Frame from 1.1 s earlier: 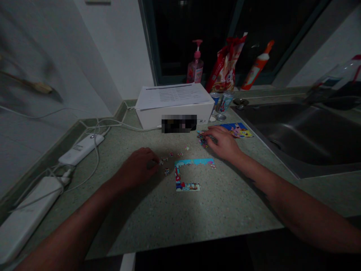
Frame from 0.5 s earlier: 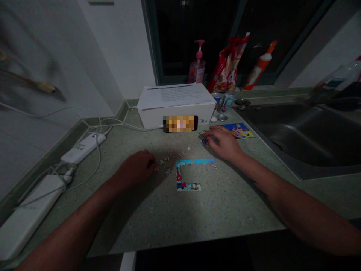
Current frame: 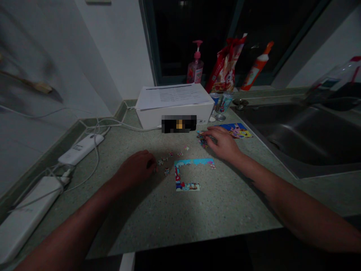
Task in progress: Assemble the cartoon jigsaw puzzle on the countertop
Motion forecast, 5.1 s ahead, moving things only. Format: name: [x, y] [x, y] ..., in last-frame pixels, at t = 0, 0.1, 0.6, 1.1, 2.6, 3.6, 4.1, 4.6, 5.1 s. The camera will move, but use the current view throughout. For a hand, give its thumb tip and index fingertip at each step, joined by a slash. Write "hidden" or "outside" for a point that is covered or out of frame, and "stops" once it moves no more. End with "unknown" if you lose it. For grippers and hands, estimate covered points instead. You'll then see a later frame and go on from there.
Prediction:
white and blue puzzle piece: [167, 172] [167, 172] [167, 172] [167, 172] [173, 175] [217, 168] [215, 172] stops
left hand: [154, 165]/[154, 168] [154, 164]/[154, 168] [161, 169]/[162, 168] [167, 174]/[169, 171] [170, 170]/[167, 168] [157, 151]/[156, 150] stops
right hand: [207, 138]/[201, 136] [207, 138]/[201, 136] [207, 138]/[201, 136] [207, 138]/[201, 136] [176, 178]/[174, 172] [221, 171]/[219, 166] [220, 174]/[216, 169] stops

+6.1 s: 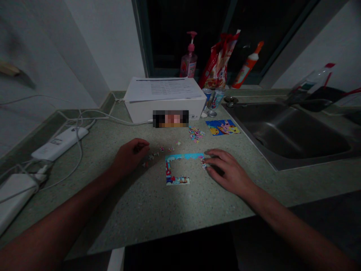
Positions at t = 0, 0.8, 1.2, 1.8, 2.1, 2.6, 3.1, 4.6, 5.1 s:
right hand: [209, 168]/[204, 163] [210, 168]/[203, 163] [210, 169]/[203, 164] [210, 167]/[203, 159] [209, 167]/[204, 159] [206, 170]/[204, 158] [206, 170]/[204, 157] [204, 138]/[198, 138] [200, 147]/[193, 146]

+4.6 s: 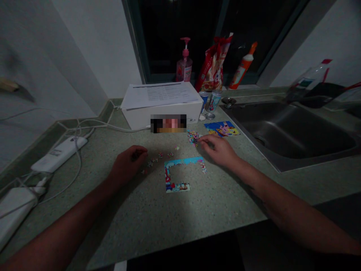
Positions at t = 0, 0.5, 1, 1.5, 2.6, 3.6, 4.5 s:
left hand: [146, 155]/[146, 153] [146, 155]/[146, 154] [147, 157]/[148, 156] [152, 163]/[155, 162] [152, 163]/[154, 160] [141, 164]/[148, 159] [150, 164]/[153, 161]
right hand: [202, 143]/[197, 142] [199, 151]/[191, 151] [201, 146]/[195, 145] stops

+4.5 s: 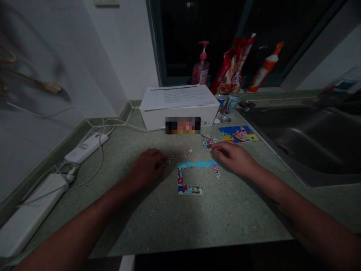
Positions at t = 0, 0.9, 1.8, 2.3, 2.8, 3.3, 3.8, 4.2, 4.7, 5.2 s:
pink and white puzzle piece: hidden hidden hidden [157, 170] [157, 169] [164, 166] [183, 183] [185, 187] [218, 149] [220, 181]
left hand: [163, 163]/[166, 161] [164, 163]/[166, 160] [157, 169]/[156, 169] [155, 171]/[157, 171] [156, 171]/[156, 170] [163, 169]/[162, 170] [182, 182]/[179, 182] [183, 183]/[179, 182] [162, 156]/[163, 155] [164, 158]/[164, 156]
right hand: [215, 150]/[209, 149] [216, 150]/[209, 146] [215, 151]/[210, 150] [217, 150]/[210, 147] [216, 150]/[209, 148] [215, 151]/[209, 149] [184, 191]/[182, 180] [187, 185]/[183, 181] [222, 154]/[220, 148] [225, 184]/[222, 178]

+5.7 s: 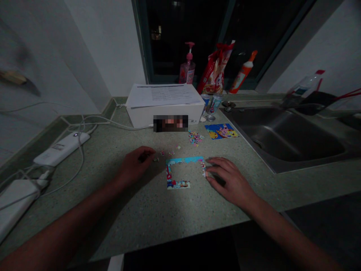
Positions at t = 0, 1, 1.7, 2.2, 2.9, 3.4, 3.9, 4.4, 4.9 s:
left hand: [154, 156]/[154, 154] [151, 153]/[152, 153] [146, 156]/[148, 155] [145, 161]/[145, 159] [145, 162]/[145, 161] [152, 162]/[154, 161] stops
right hand: [209, 177]/[206, 172] [215, 151]/[210, 147] [202, 136]/[198, 134] [198, 141]/[192, 139] [197, 144]/[191, 142] [196, 144]/[191, 143] [196, 145]/[191, 145] [196, 144]/[191, 143] [196, 145]/[190, 146]

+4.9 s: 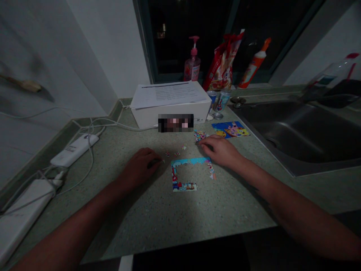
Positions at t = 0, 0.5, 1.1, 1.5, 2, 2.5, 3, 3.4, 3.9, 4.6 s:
red patterned puzzle piece: [168, 154] [168, 154] [168, 154] [168, 154] [168, 154] [168, 153] [174, 162] [174, 165] [183, 160] [216, 183]
left hand: [158, 162]/[161, 162] [157, 162]/[161, 162] [149, 165]/[160, 160] [153, 163]/[160, 160] [166, 157]/[167, 154] [166, 156]/[167, 154] [170, 164]/[170, 164] [172, 166]/[171, 166] [166, 160]/[168, 159] [160, 159]/[163, 156]
right hand: [202, 146]/[196, 146] [203, 146]/[196, 146] [202, 146]/[196, 146] [202, 146]/[196, 146] [202, 146]/[196, 146] [201, 146]/[196, 147] [182, 170]/[177, 163] [180, 172]/[175, 167] [188, 161]/[184, 157] [221, 186]/[218, 181]

